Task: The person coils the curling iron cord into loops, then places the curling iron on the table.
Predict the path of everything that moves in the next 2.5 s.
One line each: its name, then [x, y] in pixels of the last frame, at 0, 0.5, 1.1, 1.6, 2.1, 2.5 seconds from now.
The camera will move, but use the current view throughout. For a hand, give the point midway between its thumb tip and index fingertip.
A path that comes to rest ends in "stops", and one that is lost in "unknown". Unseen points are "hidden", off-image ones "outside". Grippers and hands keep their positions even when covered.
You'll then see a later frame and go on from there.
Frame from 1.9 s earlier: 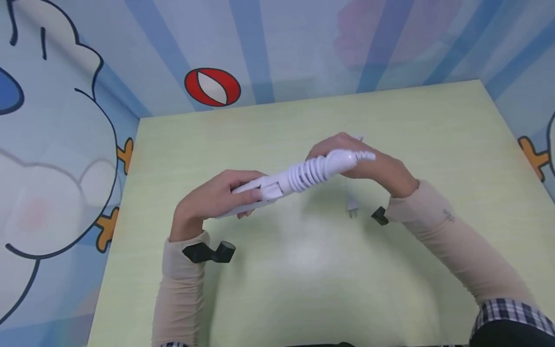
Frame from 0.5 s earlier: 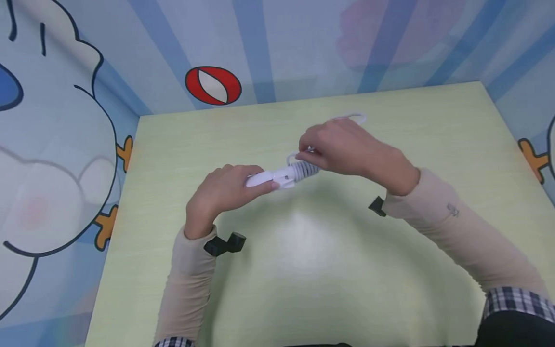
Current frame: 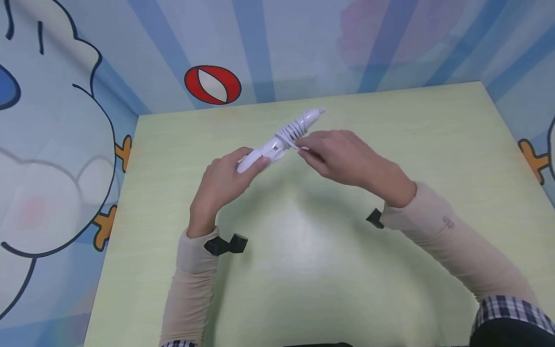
white curling iron with cord: [277, 145] [276, 137] [283, 161] [301, 214] [302, 208] [292, 187]
left hand: [264, 160] [264, 155] [269, 177] [275, 214] [280, 212] [274, 197]
right hand: [295, 154] [290, 159] [297, 175] [312, 186] [311, 174] [304, 171]

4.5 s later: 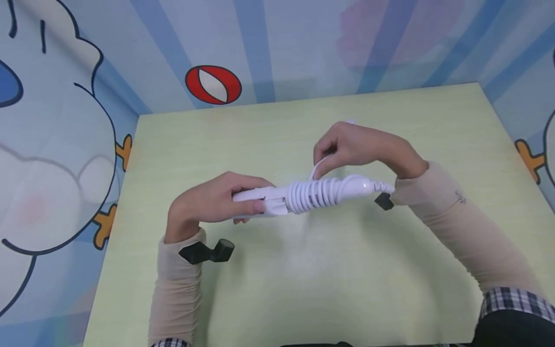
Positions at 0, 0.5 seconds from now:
left hand: [272, 202] [279, 210]
right hand: [314, 175] [311, 163]

